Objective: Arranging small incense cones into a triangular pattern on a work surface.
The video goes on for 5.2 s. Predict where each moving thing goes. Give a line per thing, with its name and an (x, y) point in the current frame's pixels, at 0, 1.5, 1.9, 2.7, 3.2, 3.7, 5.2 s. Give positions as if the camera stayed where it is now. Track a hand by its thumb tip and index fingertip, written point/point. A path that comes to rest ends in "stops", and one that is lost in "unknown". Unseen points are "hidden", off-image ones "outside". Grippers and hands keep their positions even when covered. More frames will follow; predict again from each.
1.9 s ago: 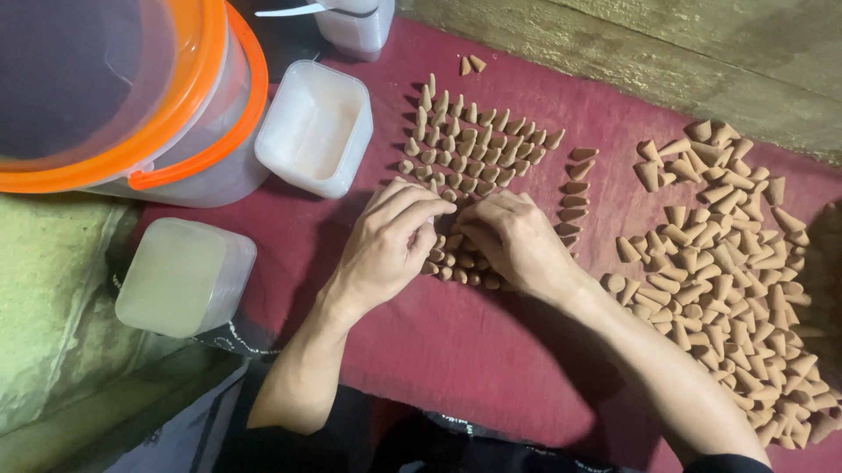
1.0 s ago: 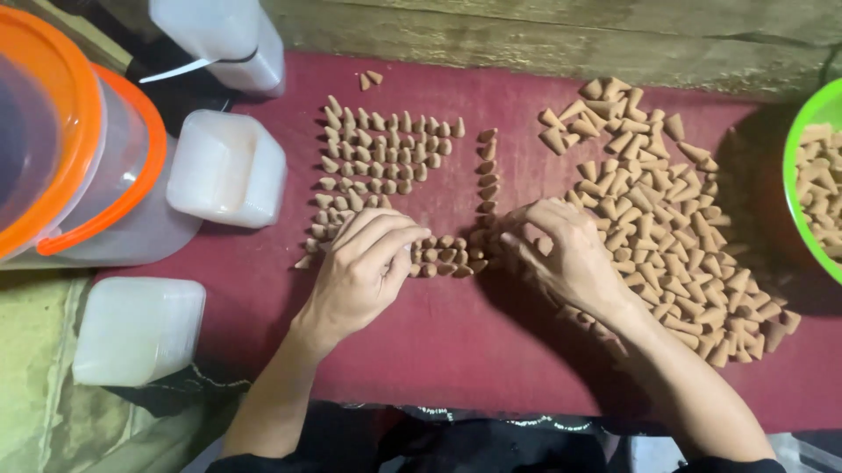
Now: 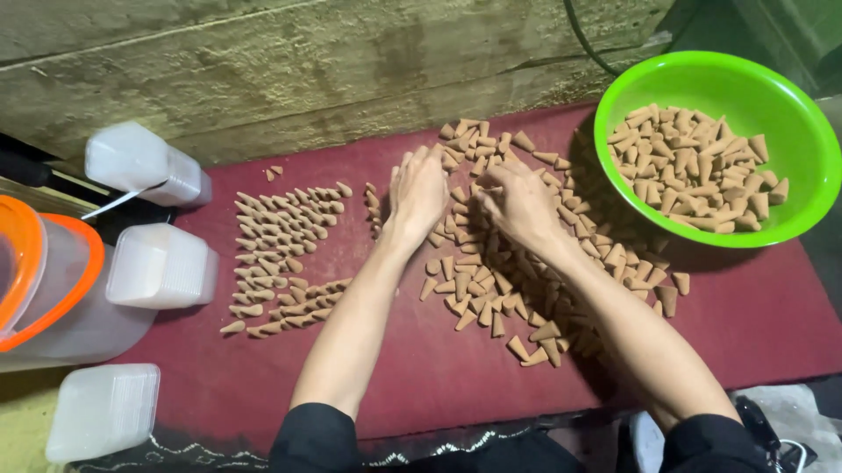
small tan incense cone: hidden (366, 287) (292, 278) hidden hidden hidden hidden
left hand: (442, 181)/(441, 167) (362, 298)/(361, 285) (266, 300)/(287, 281) (282, 299)/(282, 285) (270, 291)/(276, 280) (295, 291)/(311, 283) (492, 175)/(484, 168)
right hand: (478, 199)/(484, 190) (370, 291)/(364, 274) (298, 280)/(295, 273) (296, 282)/(288, 273) (296, 285)/(287, 272) (347, 273)/(346, 262) (565, 251)/(564, 246)

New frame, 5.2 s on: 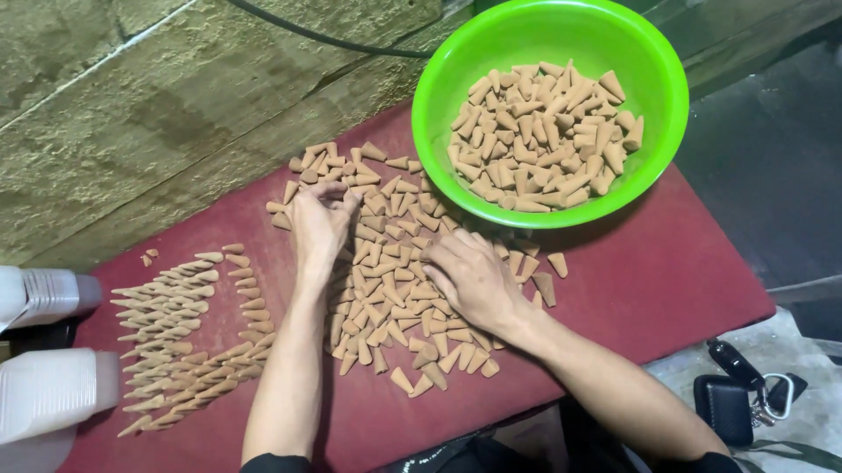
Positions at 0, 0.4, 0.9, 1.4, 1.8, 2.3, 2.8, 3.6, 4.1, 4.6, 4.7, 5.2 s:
small tan incense cone: hidden hidden hidden (422, 257) (425, 264) (423, 269) (401, 285) (208, 354) hidden hidden hidden hidden
left hand: (355, 196)/(347, 191) (356, 192)/(349, 189) (405, 230)/(401, 215) (425, 266)/(422, 247) (421, 264)/(425, 255) (422, 271)/(423, 260) (399, 302)/(397, 276) (195, 397)/(182, 366) (184, 416)/(152, 366) (194, 402)/(168, 361) (199, 401)/(170, 359) (189, 403)/(162, 360)
right hand: (425, 268)/(425, 262) (425, 276)/(429, 274) (430, 265)/(430, 250) (429, 269)/(421, 251) (429, 274)/(422, 261) (421, 282)/(418, 268) (408, 288)/(401, 276) (213, 361)/(203, 352) (184, 362)/(173, 351) (200, 362)/(187, 352) (201, 362)/(192, 352) (190, 372)/(180, 354)

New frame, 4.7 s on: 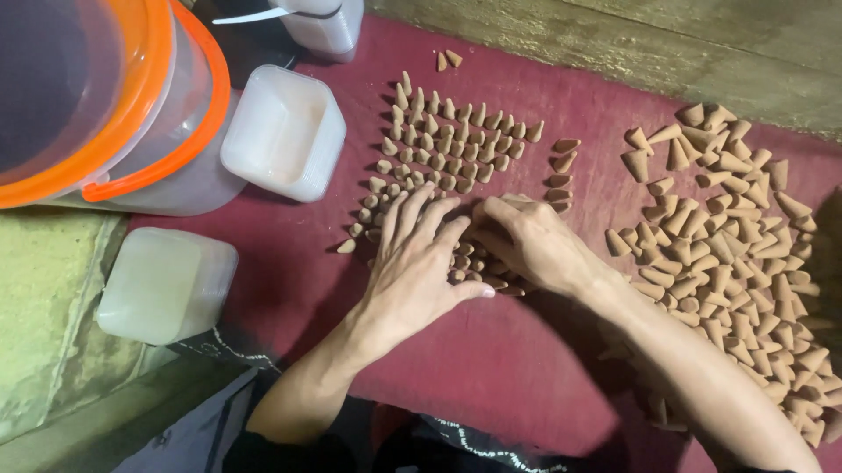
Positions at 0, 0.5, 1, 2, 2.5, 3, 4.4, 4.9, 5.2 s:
small tan incense cone: hidden hidden hidden hidden hidden (814, 252) (505, 229) hidden hidden
left hand: (493, 297)/(466, 222) (495, 297)/(467, 220) (545, 318)/(540, 259) (777, 274)/(789, 255) (772, 228)/(783, 203) (814, 262)/(823, 230) (490, 246)/(505, 224) (478, 239)/(495, 229) (478, 237)/(492, 231)
right hand: (479, 242)/(473, 224) (481, 253)/(485, 226) (547, 266)/(551, 252) (823, 262)/(841, 236) (756, 220)/(778, 198) (803, 266)/(812, 242) (504, 239)/(507, 223) (493, 246)/(494, 224) (491, 249)/(493, 229)

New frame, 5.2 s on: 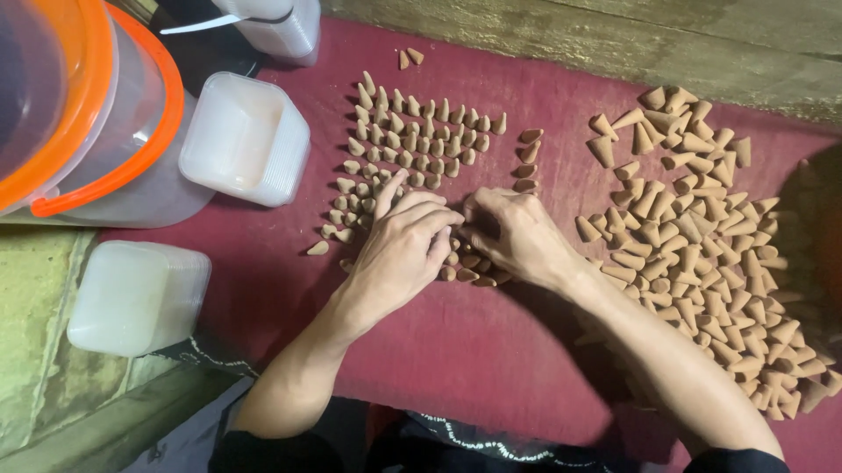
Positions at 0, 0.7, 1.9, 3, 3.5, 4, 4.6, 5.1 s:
small tan incense cone: (629, 118) (629, 118) (629, 118) (629, 118) (629, 118) (637, 117) (648, 116) (557, 199)
left hand: (448, 229)/(461, 222) (448, 227)/(462, 218) (666, 357)/(674, 333) (664, 351)/(674, 325) (652, 274)/(668, 244) (592, 139)/(595, 116) (640, 123)/(647, 114) (532, 207)/(552, 197)
right hand: (464, 240)/(464, 220) (477, 241)/(479, 222) (727, 362)/(739, 364) (731, 363)/(771, 353) (708, 277)/(731, 259) (634, 130)/(633, 124) (639, 138)/(649, 118) (550, 211)/(553, 191)

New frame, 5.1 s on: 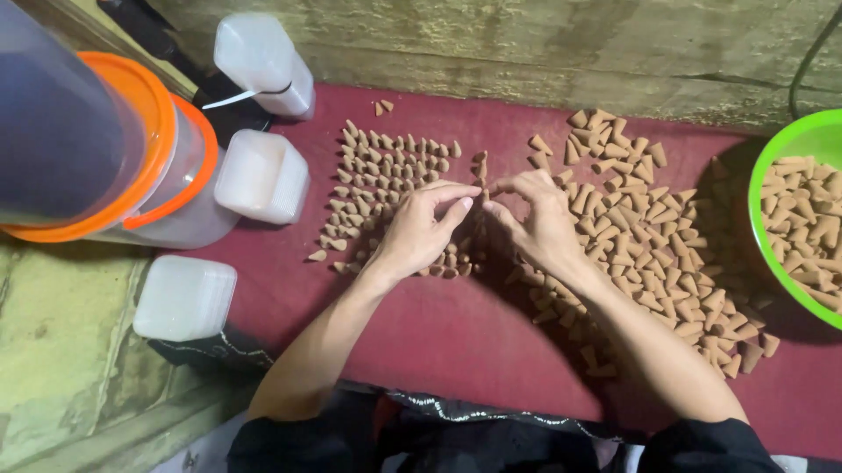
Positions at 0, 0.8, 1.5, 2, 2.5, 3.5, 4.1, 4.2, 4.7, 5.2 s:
left hand: (465, 202)/(480, 195) (427, 245)/(435, 232) (426, 245)/(434, 232) (488, 231)/(501, 218) (566, 172)/(565, 154) (488, 218)/(514, 196) (437, 246)/(452, 228) (436, 248)/(450, 230) stops
right hand: (488, 208)/(488, 192) (453, 241)/(453, 233) (456, 238)/(449, 224) (547, 224)/(548, 215) (576, 166)/(576, 159) (510, 205)/(514, 194) (461, 240)/(462, 226) (460, 244)/(460, 231) stops

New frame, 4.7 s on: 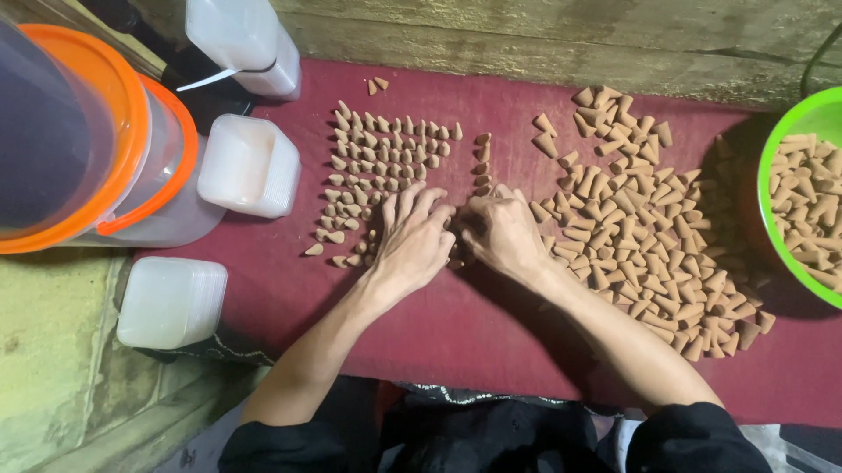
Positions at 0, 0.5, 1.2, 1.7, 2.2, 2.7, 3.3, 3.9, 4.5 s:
small tan incense cone: (543, 124) (543, 124) (543, 124) (539, 125) (571, 134) (499, 202) hidden hidden hidden
left hand: (441, 236)/(450, 214) (442, 235)/(450, 214) (535, 178)/(544, 157) (525, 131)/(532, 122) (558, 140)/(570, 128) (484, 210)/(495, 200) (451, 216)/(467, 207) (447, 224)/(454, 216) (441, 225)/(451, 220)
right hand: (466, 233)/(466, 222) (467, 234)/(467, 221) (573, 165)/(580, 153) (548, 144)/(547, 141) (574, 146)/(577, 129) (496, 213)/(501, 200) (477, 217)/(475, 205) (476, 223)/(475, 211) (481, 223)/(481, 210)

